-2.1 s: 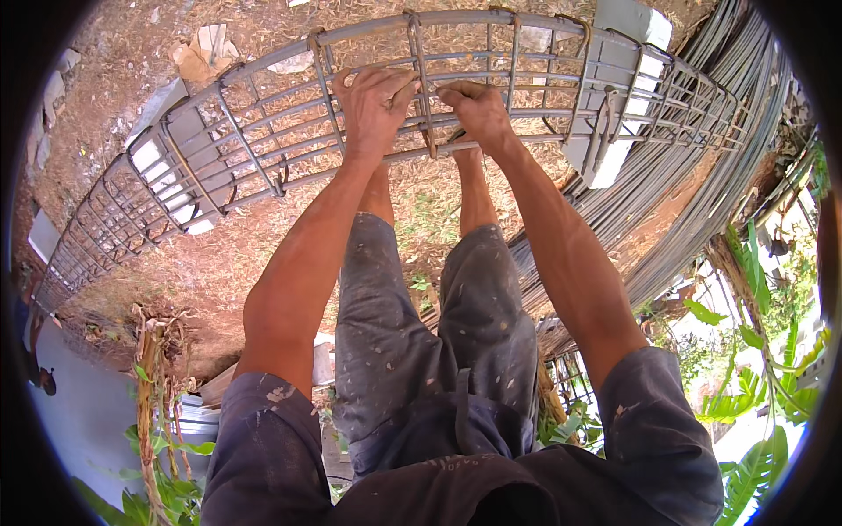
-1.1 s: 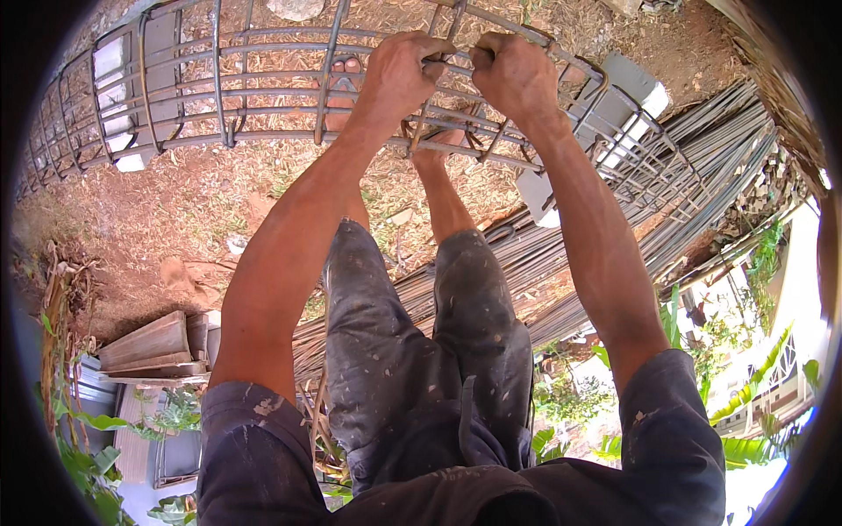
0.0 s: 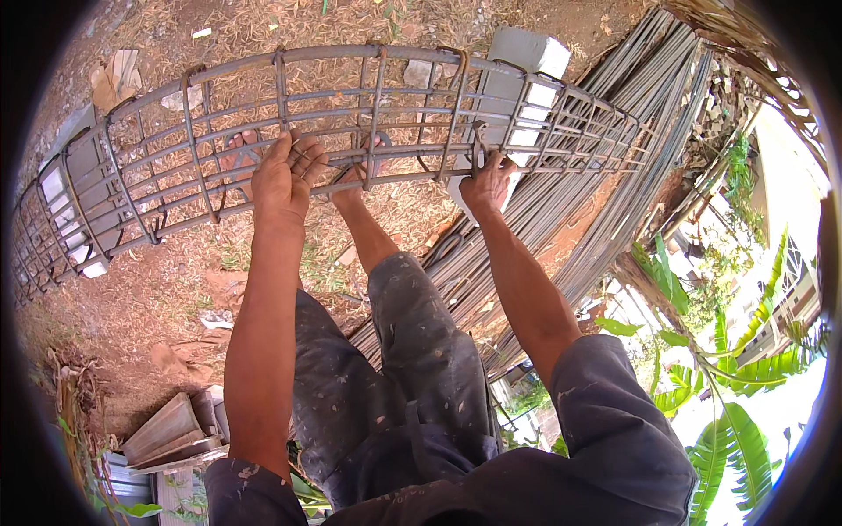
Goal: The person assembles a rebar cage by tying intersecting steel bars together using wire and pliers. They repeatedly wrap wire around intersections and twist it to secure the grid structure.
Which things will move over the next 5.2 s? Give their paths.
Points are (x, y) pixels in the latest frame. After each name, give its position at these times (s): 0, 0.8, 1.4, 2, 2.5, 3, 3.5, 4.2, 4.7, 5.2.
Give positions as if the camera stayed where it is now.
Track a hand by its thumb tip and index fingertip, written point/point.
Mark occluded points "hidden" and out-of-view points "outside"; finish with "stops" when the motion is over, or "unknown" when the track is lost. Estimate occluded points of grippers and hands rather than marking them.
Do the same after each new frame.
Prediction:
long-handled steel pliers: (479, 151) (198, 173) (223, 172) (268, 151) (241, 176) (283, 145) (344, 130) (328, 178) (448, 97) (431, 101)
left hand: (281, 137)/(295, 137) (306, 136)/(309, 142) (338, 95)/(357, 108) (350, 94)/(365, 103) (334, 116)/(351, 114) (342, 89)/(351, 97) (371, 93)/(383, 105) (335, 153)/(353, 158) (312, 201)/(340, 211) (341, 228)/(360, 208)
right hand: (471, 182)/(491, 159) (383, 151)/(362, 107) (358, 170)/(380, 158) (405, 176)/(421, 172) (363, 167)/(374, 212) (381, 125)/(403, 132) (426, 162)/(445, 141) (387, 245)/(397, 262) (444, 138)/(469, 110) (365, 255)/(356, 244)

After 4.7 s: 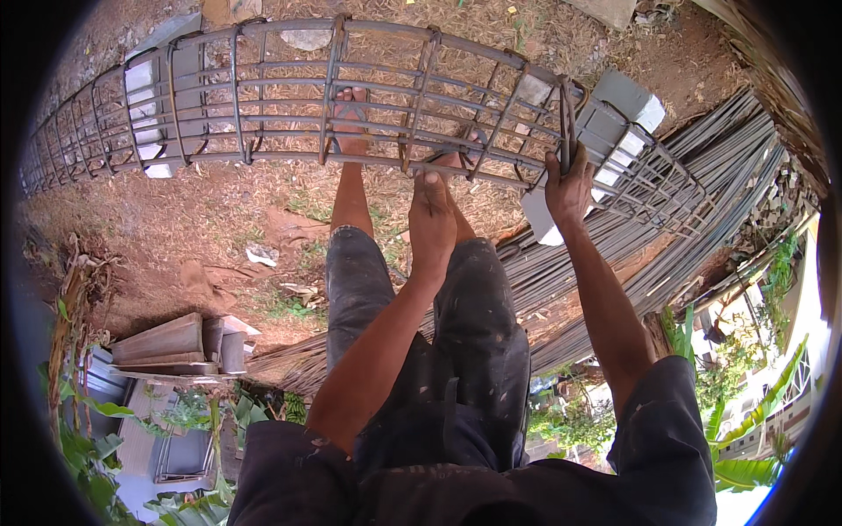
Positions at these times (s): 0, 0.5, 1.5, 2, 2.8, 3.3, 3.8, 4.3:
long-handled steel pliers: (567, 125) (556, 125) (556, 125) (556, 125) (556, 125) (556, 125) (556, 125) (554, 114)
left hand: (431, 174)/(447, 191) (448, 206)/(465, 194) (326, 135)/(327, 132) (336, 133)/(337, 135) (333, 104)/(348, 110) (329, 113)/(342, 116) stops
right hand: (549, 158)/(577, 142) (458, 237)/(452, 225) (365, 117)/(359, 110) (345, 139)/(349, 138) (337, 129)/(351, 143) (353, 129)/(356, 142) (345, 129)/(357, 138) (528, 135)/(580, 128)

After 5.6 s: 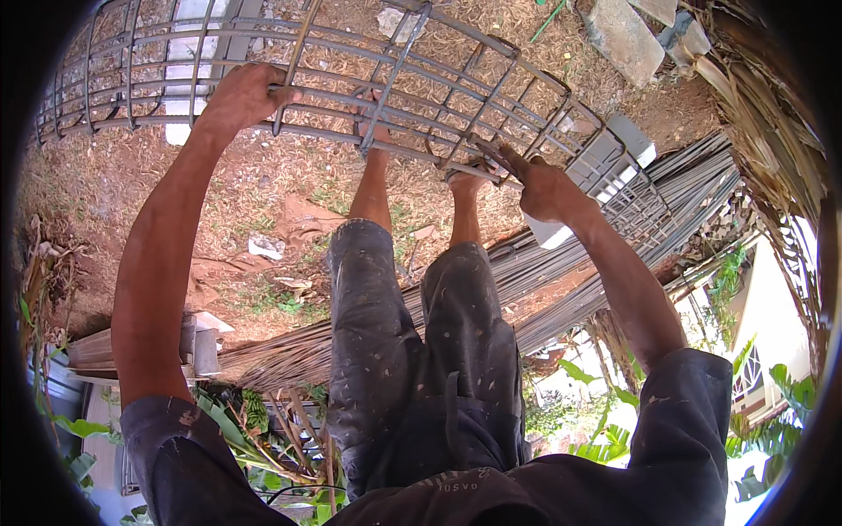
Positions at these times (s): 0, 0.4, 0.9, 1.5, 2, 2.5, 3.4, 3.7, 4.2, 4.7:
long-handled steel pliers: (500, 160) (489, 164) (492, 171) (485, 176) (462, 191) (489, 193) (484, 194) (486, 190) (482, 168) (501, 134)
left hand: (299, 94)/(274, 86) (294, 96)/(271, 91) (284, 96)/(267, 90) (281, 96)/(264, 87) (285, 93)/(269, 76) (478, 163)/(485, 170) (494, 172)/(495, 184) (494, 160)/(507, 162) (506, 156)/(500, 165) (538, 140)/(496, 130)
right hand: (533, 190)/(504, 147) (506, 196)/(515, 184) (499, 213)/(514, 184) (485, 211)/(505, 201) (448, 221)/(451, 216) (490, 202)/(472, 219) (487, 234)/(478, 247) (493, 239)/(496, 236) (512, 234)/(524, 224) (477, 229)/(451, 227)

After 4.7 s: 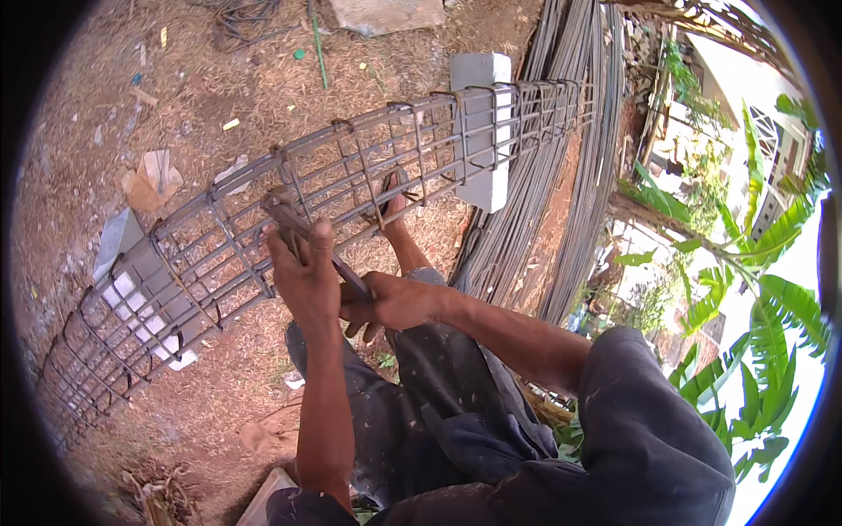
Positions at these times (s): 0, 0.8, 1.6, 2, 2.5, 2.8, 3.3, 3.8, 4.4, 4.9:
long-handled steel pliers: (309, 239) (438, 172) stops
bundle of dark tie wire: hidden (515, 253) (473, 249) (479, 273) (475, 274) (473, 277) (473, 278) (469, 279) (473, 280) (540, 261)
thin tie wire strand: hidden hidden hidden hidden hidden hidden hidden (467, 290) (519, 268) (540, 294)
left hand: (328, 223)/(310, 235) (338, 306)/(326, 303) (466, 254)/(456, 255) (466, 268)/(459, 266) (469, 280)/(464, 271) (466, 283)/(460, 272) (464, 284)/(456, 274) (462, 283)/(457, 273) (470, 280)/(466, 271) (534, 266)/(527, 261)
right hand: (347, 310)/(345, 314) (427, 212)/(442, 193) (462, 255)/(465, 256) (465, 282)/(463, 282) (469, 283)/(464, 284) (468, 289)/(465, 290) (469, 288)/(467, 290) (469, 289)/(466, 290) (525, 270)/(518, 270) (543, 321)/(543, 314)

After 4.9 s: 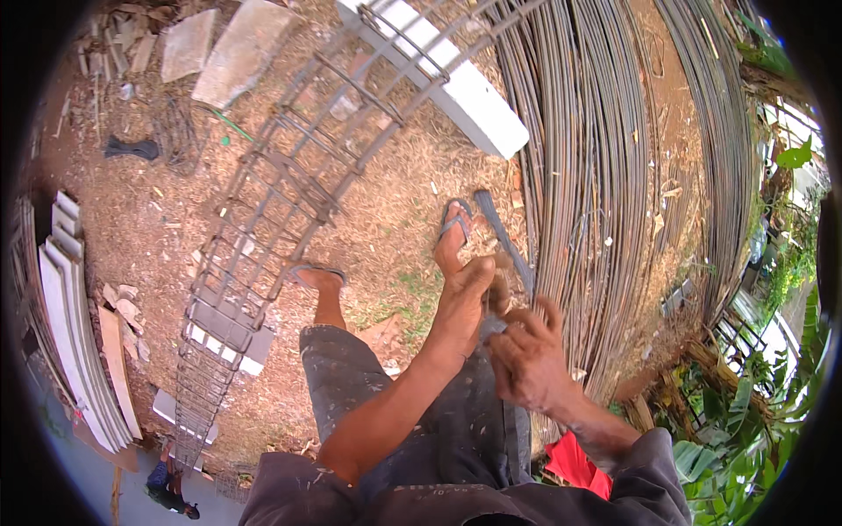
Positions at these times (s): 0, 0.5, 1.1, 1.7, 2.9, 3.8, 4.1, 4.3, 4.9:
thin tie wire strand: (500, 302) (62, 385) (106, 475) (277, 447) (392, 323) outside (232, 516) outside outside
right hand: (503, 353)/(498, 343) (439, 447)/(432, 444) (479, 417)/(477, 406) (510, 510)/(521, 488) (675, 268)/(677, 250) outside outside outside outside

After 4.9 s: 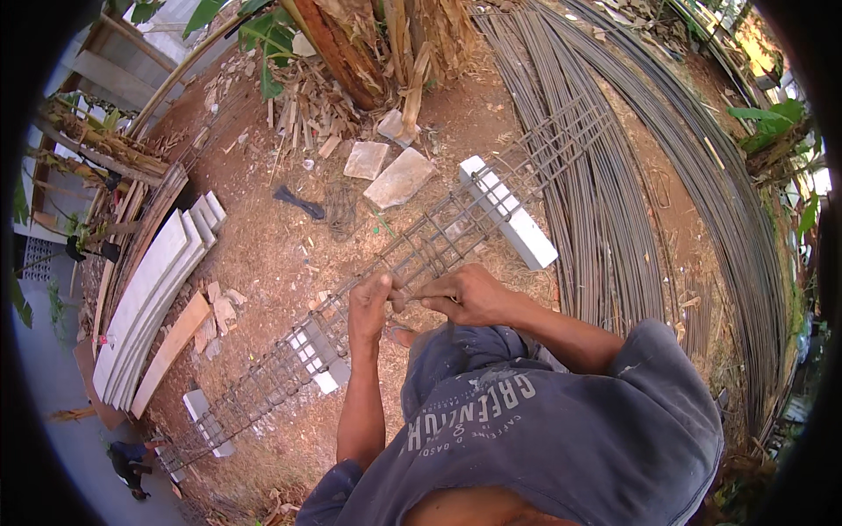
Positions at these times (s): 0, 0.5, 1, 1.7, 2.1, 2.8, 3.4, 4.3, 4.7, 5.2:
thin tie wire strand: (403, 292) (414, 296) (417, 321) (401, 316) (394, 320) (361, 344) (396, 410) (378, 367) (353, 405) (362, 388)
left hand: (383, 273)/(393, 287) (353, 282)/(366, 301) (352, 287)/(363, 298) (329, 302)/(329, 320) (299, 321)/(312, 337) (291, 347)/(296, 366) (318, 398)/(314, 403) (343, 384)/(348, 370) (331, 363)/(338, 361) (355, 380)/(362, 379)
right hand: (431, 307)/(424, 301) (475, 304)/(471, 308) (477, 301)/(479, 299) (488, 315)/(484, 317) (504, 300)/(505, 306) (464, 319)/(469, 326) (518, 410)/(525, 408) (415, 357)/(422, 342) (374, 442)/(377, 436) (365, 400)/(366, 396)

